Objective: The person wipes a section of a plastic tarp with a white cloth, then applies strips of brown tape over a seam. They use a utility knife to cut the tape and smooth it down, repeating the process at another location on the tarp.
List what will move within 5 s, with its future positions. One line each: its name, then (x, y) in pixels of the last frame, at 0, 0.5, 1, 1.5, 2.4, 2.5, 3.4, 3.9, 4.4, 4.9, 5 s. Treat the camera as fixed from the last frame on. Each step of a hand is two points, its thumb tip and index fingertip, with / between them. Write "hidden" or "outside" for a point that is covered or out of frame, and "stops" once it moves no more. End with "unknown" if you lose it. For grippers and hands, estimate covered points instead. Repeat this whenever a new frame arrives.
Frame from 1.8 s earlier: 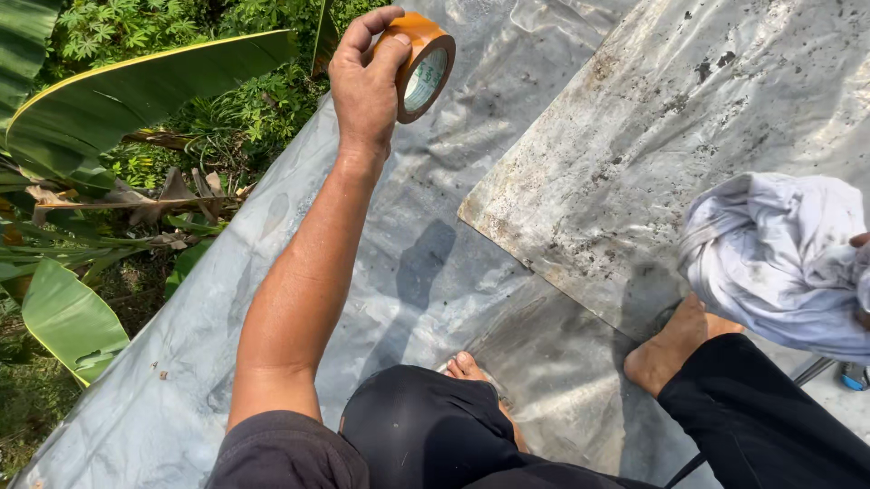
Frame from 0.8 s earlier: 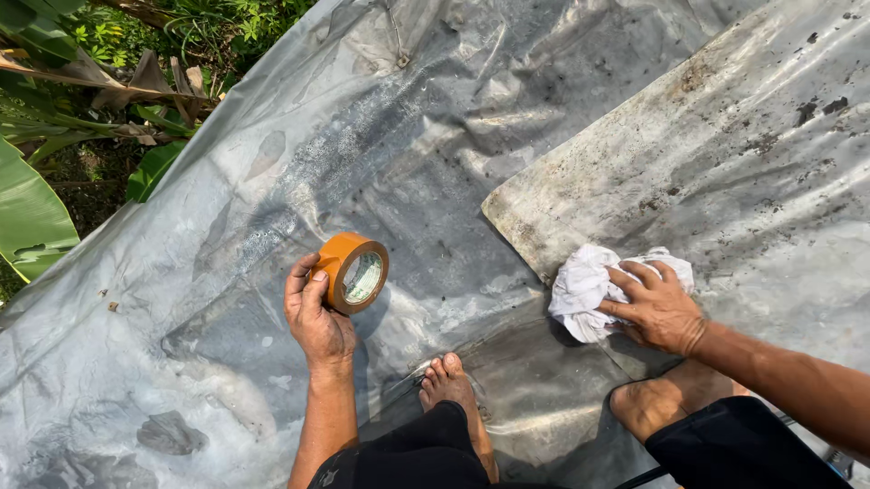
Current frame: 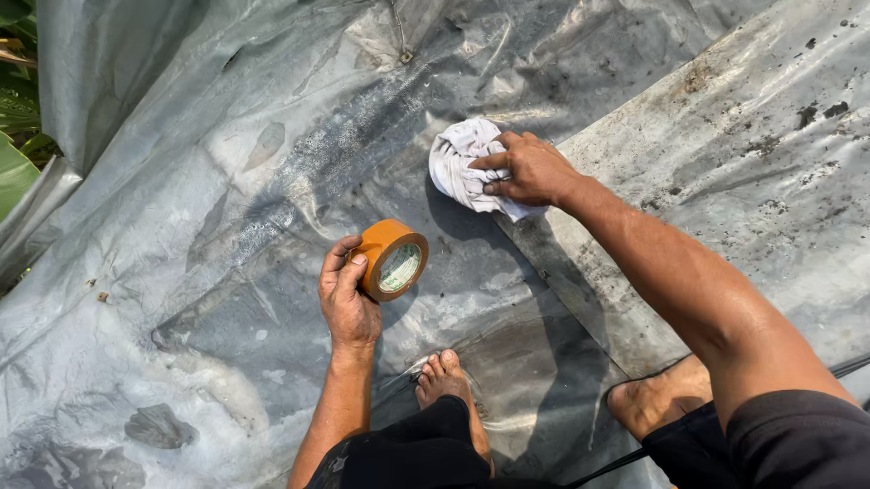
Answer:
roll of brown tape: (390, 259) (406, 270) (402, 277) (401, 279) (336, 260) stops
white cloth: (477, 167) (471, 163) (512, 206) (569, 257) (664, 284) (664, 285) (662, 290) (664, 290) (525, 221) (551, 227) (587, 252)
left hand: (356, 260)/(355, 242) (380, 264)/(379, 248) (383, 268)/(379, 251) (382, 275)/(379, 257) (369, 263)/(358, 249) (380, 258)/(370, 243) (385, 266)/(378, 250) stops
right hand: (495, 199)/(477, 175) (481, 184)/(455, 163) (508, 236)/(493, 206) (561, 298)/(542, 259) (653, 325)/(651, 277) (653, 326)/(651, 277) (652, 326)/(648, 276) (655, 321)/(654, 278) (540, 269)/(511, 231) (550, 265)/(539, 227) (566, 285)/(560, 246)

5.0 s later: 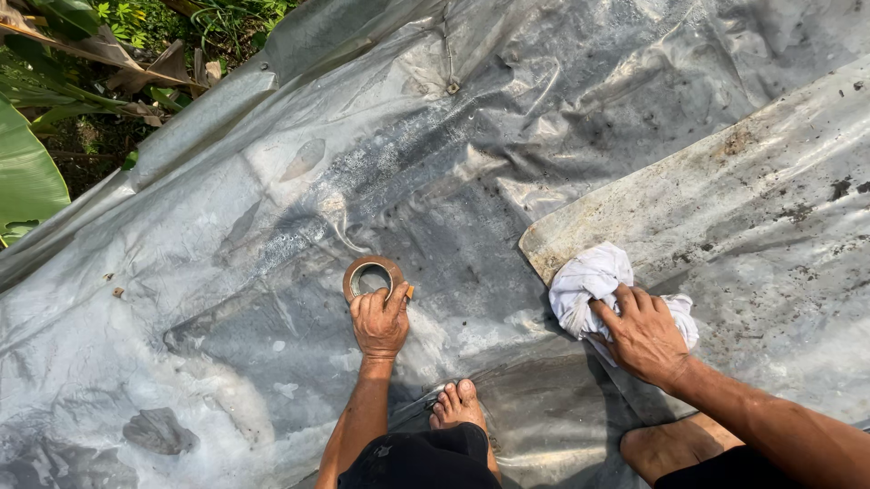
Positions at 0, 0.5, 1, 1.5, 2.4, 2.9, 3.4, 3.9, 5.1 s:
white cloth: (608, 296) (603, 298) (535, 211) (515, 208) (636, 332) (562, 224) (574, 277) (660, 361) (585, 269)
right hand: (585, 325)/(582, 287) (594, 334)/(580, 289) (528, 236)/(528, 199) (515, 215)/(508, 190) (618, 360)/(618, 312) (544, 230)/(547, 198) (561, 292)/(559, 272) (646, 373)/(636, 353) (595, 281)/(583, 270)

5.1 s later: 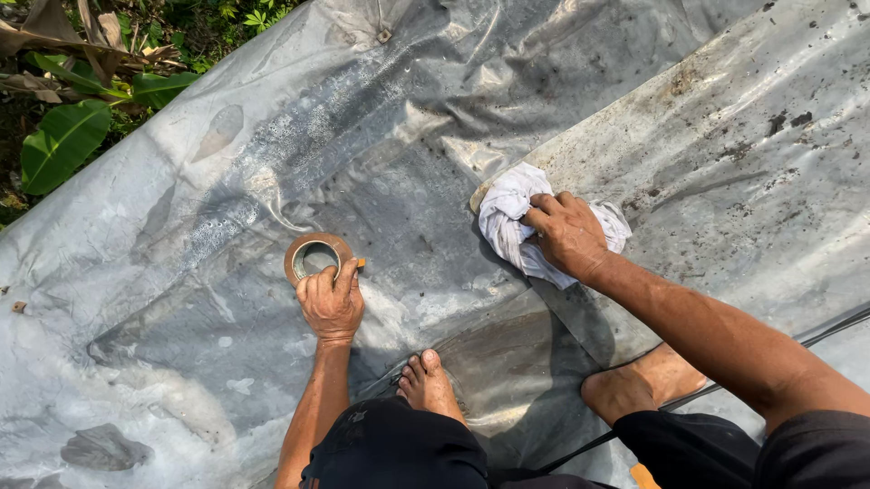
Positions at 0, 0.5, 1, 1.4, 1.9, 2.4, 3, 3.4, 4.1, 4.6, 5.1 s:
roll of brown tape: (317, 259) (318, 260) (316, 262) (313, 263) (315, 262) (315, 261) (317, 262) (320, 264) (435, 256) (462, 250) (450, 210)
white cloth: (537, 223) (476, 180) (486, 171) (540, 220) (597, 228) (584, 232) (700, 296) (723, 292) stops
left hand: (358, 258)/(356, 244) (359, 259)/(358, 244) (358, 263)/(356, 245) (354, 265)/(353, 246) (357, 267)/(356, 248) (356, 267)/(354, 247) (358, 266)/(355, 251) (362, 268)/(358, 252) (441, 260)/(437, 237) (471, 258)/(460, 224) (470, 212)/(457, 200)
right hand: (548, 235)/(536, 224) (479, 190)/(466, 178) (472, 182)/(472, 153) (515, 232)/(520, 206) (559, 207)/(594, 194) (538, 214)/(584, 209) (636, 301)/(655, 252) (477, 238)/(481, 187) (447, 256)/(452, 225) (491, 235)/(495, 236) (537, 204)/(546, 209)

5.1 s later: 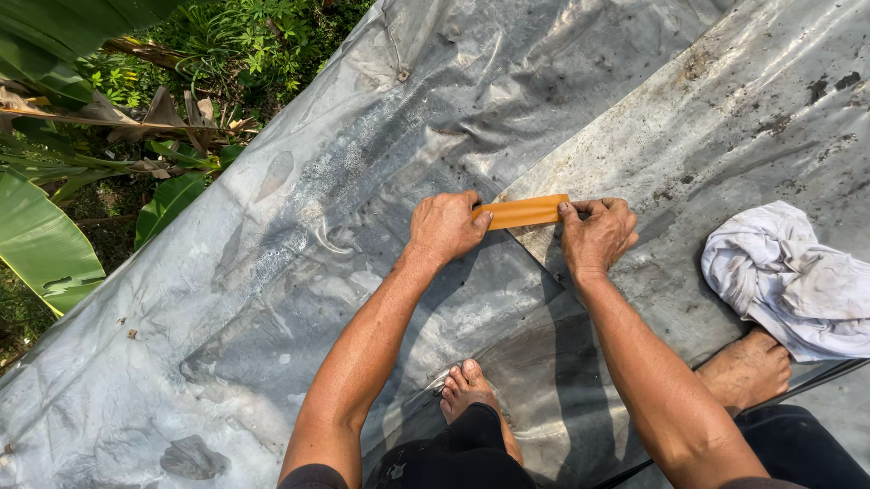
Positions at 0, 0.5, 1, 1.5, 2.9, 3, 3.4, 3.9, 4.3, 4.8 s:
roll of brown tape: (469, 219) (473, 217) (466, 219) (457, 220) (401, 230) (399, 230) (393, 225) (399, 228) stops
black and blue utility knife: outside outside outside outside outside outside outside outside (465, 246) (430, 261)
left hand: (488, 218)/(476, 209) (488, 217)/(476, 209) (484, 224)/(480, 206) (471, 221)/(465, 210) (418, 231)/(410, 221) (415, 229)/(410, 220) (415, 231)/(409, 217) (412, 232)/(414, 215) stops
right hand: (559, 206)/(570, 211) (552, 214)/(585, 182) (485, 247)/(521, 195) (476, 252)/(511, 196) (444, 259)/(461, 203) (488, 264)/(488, 216) outside (830, 313)/(861, 289) (479, 256)/(483, 240) (443, 272)/(449, 271)

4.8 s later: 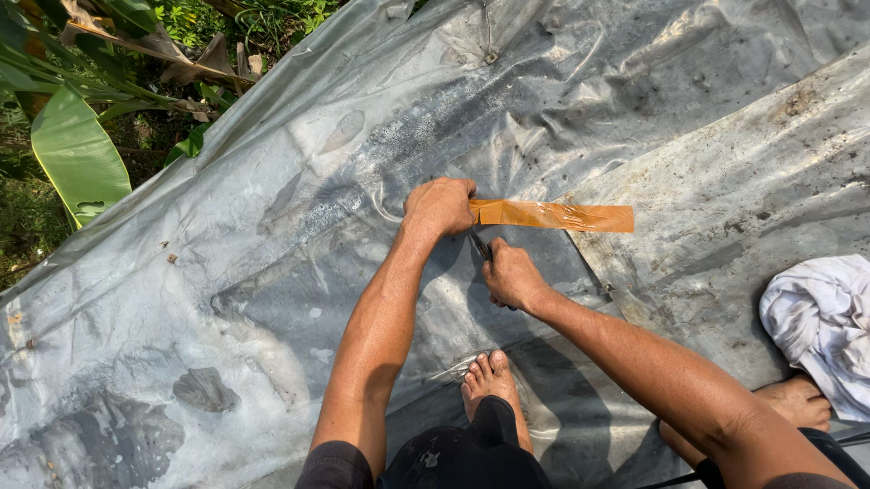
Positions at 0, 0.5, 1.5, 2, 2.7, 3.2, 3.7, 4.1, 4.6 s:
roll of brown tape: (459, 211) (407, 184) (532, 242) (559, 202) (581, 196) (566, 192) (577, 192) (548, 175) (536, 166)
black and blue utility knife: (483, 250) (476, 250) (577, 235) (667, 231) (676, 214) (762, 301) (758, 269) stops
left hand: (463, 216)/(470, 200) (417, 190)/(410, 172) (538, 255)/(543, 228) (575, 214)/(573, 194) (597, 209)/(582, 188) (579, 203)/(584, 180) (600, 208)/(597, 184) (563, 187)/(552, 171) (553, 174)/(543, 166)
right hand: (489, 264)/(494, 265) (488, 238)/(481, 204) (544, 242)/(549, 237) (633, 226)/(642, 234) (642, 221)/(698, 207) (686, 241)/(753, 220) (578, 227)/(638, 198) (553, 211)/(614, 179) (533, 204)/(575, 150)

